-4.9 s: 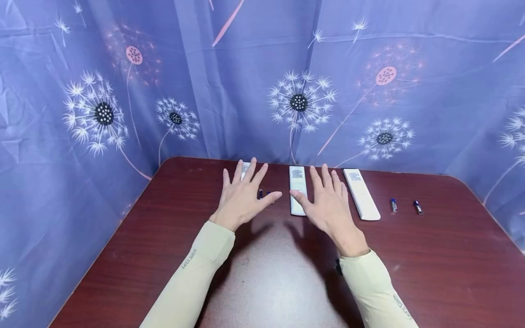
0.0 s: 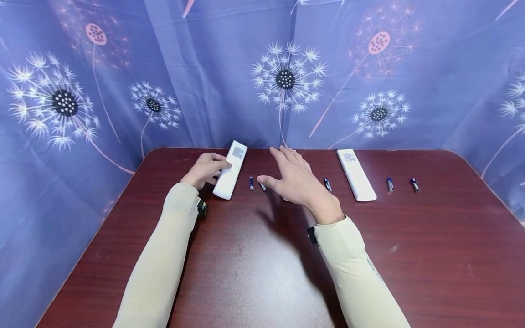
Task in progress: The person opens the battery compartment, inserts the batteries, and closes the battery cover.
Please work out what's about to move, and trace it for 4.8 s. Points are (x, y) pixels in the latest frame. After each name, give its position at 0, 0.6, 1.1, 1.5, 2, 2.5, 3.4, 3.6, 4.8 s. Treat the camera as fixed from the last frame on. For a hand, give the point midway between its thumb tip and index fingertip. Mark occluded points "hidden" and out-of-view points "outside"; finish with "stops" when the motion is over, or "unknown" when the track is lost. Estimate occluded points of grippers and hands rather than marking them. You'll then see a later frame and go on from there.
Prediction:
white remote control: (231, 169) (229, 158) (228, 154) (230, 153) (230, 153) (232, 151) (232, 149) (230, 148) (220, 143)
white battery cover: (226, 184) (230, 174) (232, 171) (233, 171) (233, 173) (235, 171) (235, 168) (234, 167) (228, 163)
left hand: (231, 164) (226, 148) (224, 145) (223, 139) (224, 135) (223, 130) (222, 128) (221, 127) (214, 121)
right hand: (268, 162) (272, 159) (273, 158) (275, 157) (285, 159) (292, 155) (295, 154) (291, 155) (242, 155)

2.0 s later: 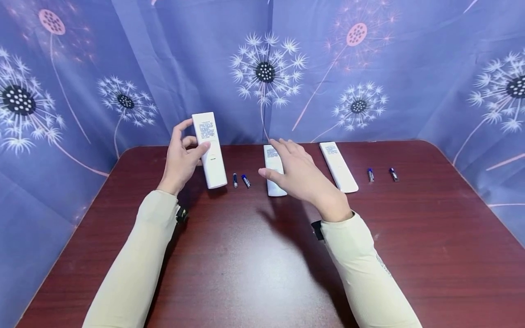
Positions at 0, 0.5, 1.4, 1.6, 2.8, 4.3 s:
white remote control: (210, 150) (212, 148) (212, 146) (210, 145) (203, 141) (209, 143)
white battery cover: (215, 170) (217, 168) (217, 166) (215, 165) stops
left hand: (204, 132) (203, 126) (201, 124) (200, 123) (192, 117) (202, 119)
right hand: (268, 154) (274, 150) (277, 150) (273, 151) (223, 152) (215, 161)

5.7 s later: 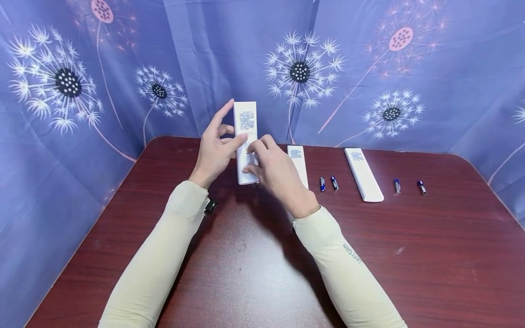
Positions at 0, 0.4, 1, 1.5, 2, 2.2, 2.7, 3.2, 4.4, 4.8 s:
white battery cover: (248, 162) (249, 162) (249, 162) (249, 160) (251, 167) (252, 168) (255, 167) (263, 170) (295, 227) (300, 233)
right hand: (249, 160) (250, 161) (251, 162) (252, 159) (257, 161) (259, 161) (262, 157) (271, 160) (301, 215) (304, 223)

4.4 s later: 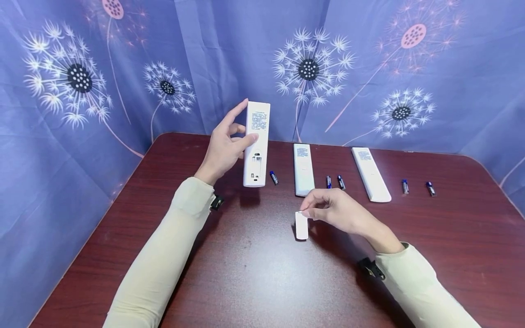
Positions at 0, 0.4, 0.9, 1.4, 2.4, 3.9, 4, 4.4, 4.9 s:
white battery cover: (301, 226) (305, 232) stops
blue and silver battery: hidden hidden hidden hidden (263, 177) (263, 176) (263, 176) (262, 175) (269, 164)
right hand: (307, 213) (310, 222) (312, 226) (313, 226) (284, 179) (267, 176) (266, 176) (266, 175) (273, 166)

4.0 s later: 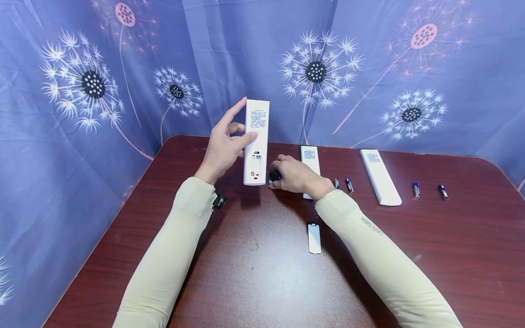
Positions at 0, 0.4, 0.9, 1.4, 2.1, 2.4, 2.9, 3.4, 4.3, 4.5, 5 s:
white remote control: (256, 143) (256, 143) (257, 143) (261, 147) (264, 146) (266, 147) (267, 148) stops
blue and silver battery: (270, 179) (269, 178) (276, 167) (285, 166) (277, 175) (275, 175) (274, 175) (272, 175) (270, 173) stops
left hand: (253, 116) (254, 116) (255, 117) (260, 120) (262, 120) (264, 120) (265, 121) stops
right hand: (273, 178) (273, 177) (280, 168) (289, 168) (280, 176) (278, 176) (276, 177) (275, 177) (274, 174) (274, 175) (281, 169)

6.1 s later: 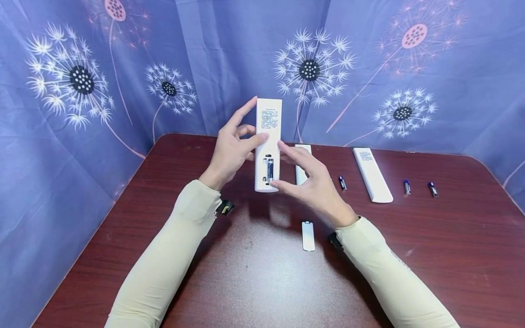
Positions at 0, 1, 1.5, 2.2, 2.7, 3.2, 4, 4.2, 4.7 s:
right hand: (279, 164) (277, 162) (278, 161) (277, 161) (275, 160) (285, 150) (278, 177) stops

